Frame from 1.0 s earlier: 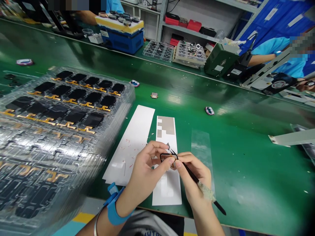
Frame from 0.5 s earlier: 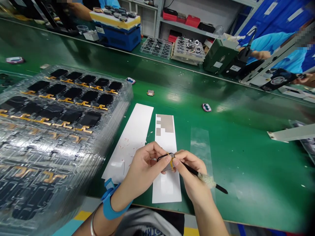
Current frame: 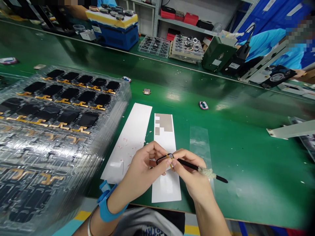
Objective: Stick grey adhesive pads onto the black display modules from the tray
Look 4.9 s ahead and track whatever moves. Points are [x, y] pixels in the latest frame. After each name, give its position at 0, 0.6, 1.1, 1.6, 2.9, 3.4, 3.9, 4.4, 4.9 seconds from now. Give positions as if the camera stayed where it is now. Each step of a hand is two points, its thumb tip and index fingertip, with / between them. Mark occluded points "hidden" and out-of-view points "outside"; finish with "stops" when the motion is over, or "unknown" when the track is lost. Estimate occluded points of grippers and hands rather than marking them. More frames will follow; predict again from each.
black tweezers with taped grip: [199, 170] [235, 174] [212, 159] [207, 168] [206, 171] [206, 171] [232, 174] [226, 169] [231, 179]
black display module: [165, 161] [162, 159] [159, 158] [162, 160] [162, 159] [163, 160] [160, 161] [121, 204] [154, 87]
grey adhesive pad: hidden [184, 146] [171, 155] [164, 160] [164, 160] [164, 161] [159, 162] [156, 116] [155, 87]
left hand: [172, 158]/[166, 160] [169, 154]/[164, 153] [162, 152]/[160, 151] [162, 154]/[162, 154] [160, 152]/[165, 155] [161, 152]/[165, 155] [165, 157]/[160, 158] [123, 199]/[127, 198] [163, 87]/[160, 86]
right hand: [170, 161]/[172, 163] [213, 159]/[219, 159] [199, 157]/[206, 158] [191, 158]/[196, 164] [192, 160]/[197, 167] [191, 160]/[196, 167] [209, 161]/[213, 163] [209, 161]/[207, 164] [209, 167]/[211, 169]

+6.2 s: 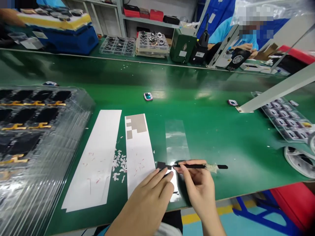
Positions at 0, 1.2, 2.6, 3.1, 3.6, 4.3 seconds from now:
black tweezers with taped grip: [199, 167] [214, 180] [199, 186] [198, 189] stops
black display module: hidden [165, 177] [136, 172] [137, 172] [135, 173] [134, 177]
left hand: [162, 193]/[173, 190] [166, 178]/[169, 180] [155, 170]/[162, 148] stops
right hand: [182, 167]/[184, 165] [193, 175]/[199, 176] [174, 174]/[181, 178] [174, 175]/[179, 180] [175, 175]/[180, 179] [173, 177]/[179, 183]

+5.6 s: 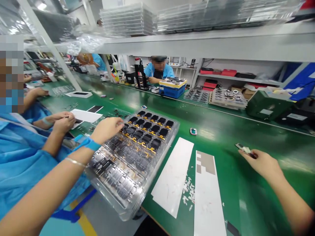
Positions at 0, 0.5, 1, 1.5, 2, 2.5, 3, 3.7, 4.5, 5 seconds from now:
black tweezers with taped grip: [248, 152] [254, 179] outside outside [214, 231] [238, 211] [239, 210] [239, 217] [226, 170] [224, 170]
black display module: [240, 146] [211, 135] stops
black display module: [123, 128] [128, 130] [196, 212] [202, 201] [199, 201] [200, 203] [202, 203] [202, 202] [206, 191] [205, 191]
left hand: [125, 125]/[124, 124] [128, 127]/[127, 122] [192, 208]/[189, 207] [209, 199]/[209, 204] [205, 201]/[206, 205] [205, 198]/[203, 201] [205, 199]/[203, 203] [206, 199]/[204, 204] [207, 193]/[209, 190] [205, 192]/[211, 190]

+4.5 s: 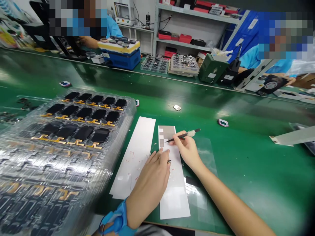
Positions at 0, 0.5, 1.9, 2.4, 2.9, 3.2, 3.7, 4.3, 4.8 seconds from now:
black tweezers with taped grip: [183, 136] [182, 137] [216, 177] [216, 177] [212, 174] [238, 183] [236, 195] [235, 196] [238, 197]
black display module: [168, 161] [168, 160] [171, 169] [170, 169] [169, 168] [169, 171] [195, 190] [195, 192] [195, 193]
grey adhesive pad: [161, 145] [162, 144] [172, 171] [171, 171] [169, 170] [168, 173] hidden hidden hidden
left hand: [169, 163]/[171, 159] [167, 162]/[173, 158] [169, 160]/[172, 165] [168, 160]/[171, 165] [171, 162]/[169, 166] [177, 170]/[172, 170] [197, 193]/[200, 194] [193, 195]/[199, 195] [192, 196]/[197, 194]
right hand: [174, 134]/[173, 139] [171, 136]/[174, 138] [195, 171]/[200, 174] [194, 171]/[199, 173] [194, 169]/[198, 170] [211, 174]/[218, 176] [214, 187]/[213, 187] [214, 188]/[213, 188] [217, 189]/[218, 189]

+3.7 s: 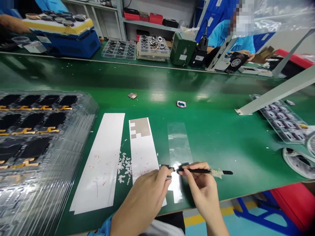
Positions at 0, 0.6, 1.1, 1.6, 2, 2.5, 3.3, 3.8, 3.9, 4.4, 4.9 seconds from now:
black tweezers with taped grip: [204, 171] [204, 171] [206, 172] [204, 171] [216, 173] [212, 193] [201, 184] [195, 188] stops
black display module: [168, 177] [170, 179] [170, 180] [170, 180] [166, 178] [156, 171] [150, 170] [147, 167] [147, 167] [148, 165] [148, 165]
left hand: [169, 180]/[173, 180] [167, 182]/[173, 180] [166, 183]/[172, 180] [167, 183]/[174, 178] [167, 179]/[172, 180] [160, 171]/[168, 164] [153, 168]/[162, 153] [152, 169]/[159, 151] [151, 169]/[158, 150] [151, 169]/[158, 148] [150, 168]/[157, 148]
right hand: [186, 169]/[186, 169] [186, 170]/[186, 169] [188, 170]/[190, 170] [185, 170]/[186, 169] [199, 169]/[204, 170] [182, 180]/[190, 187] [173, 176]/[179, 180] [167, 175]/[174, 180] [166, 174]/[173, 179] stops

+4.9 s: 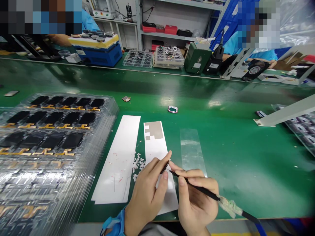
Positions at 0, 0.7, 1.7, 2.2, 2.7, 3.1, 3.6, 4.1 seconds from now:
black tweezers with taped grip: [212, 195] [211, 198] [211, 198] [215, 191] [171, 152] [191, 101] [206, 117] [190, 169]
black display module: [165, 167] [165, 167] [166, 168] [165, 168] [115, 166] [179, 103] [175, 102] [175, 102]
black display module: [13, 138] [13, 138] [13, 138] [13, 138] [13, 138] [13, 138] [34, 139] [32, 164]
grey adhesive pad: hidden hidden hidden hidden [115, 167] [179, 103] [175, 102] [175, 102]
left hand: [165, 171]/[172, 152] [164, 171]/[172, 152] [164, 171]/[171, 150] [165, 170]/[171, 152] [150, 156]/[155, 139] [36, 172]/[40, 138] [30, 134]/[25, 128] [17, 171]/[46, 160]
right hand: [183, 177]/[190, 182] [182, 180]/[189, 184] [181, 180]/[186, 183] [190, 177]/[193, 179] [153, 161]/[158, 162] [187, 102]/[191, 107] [195, 119]/[201, 124] [176, 153]/[178, 159]

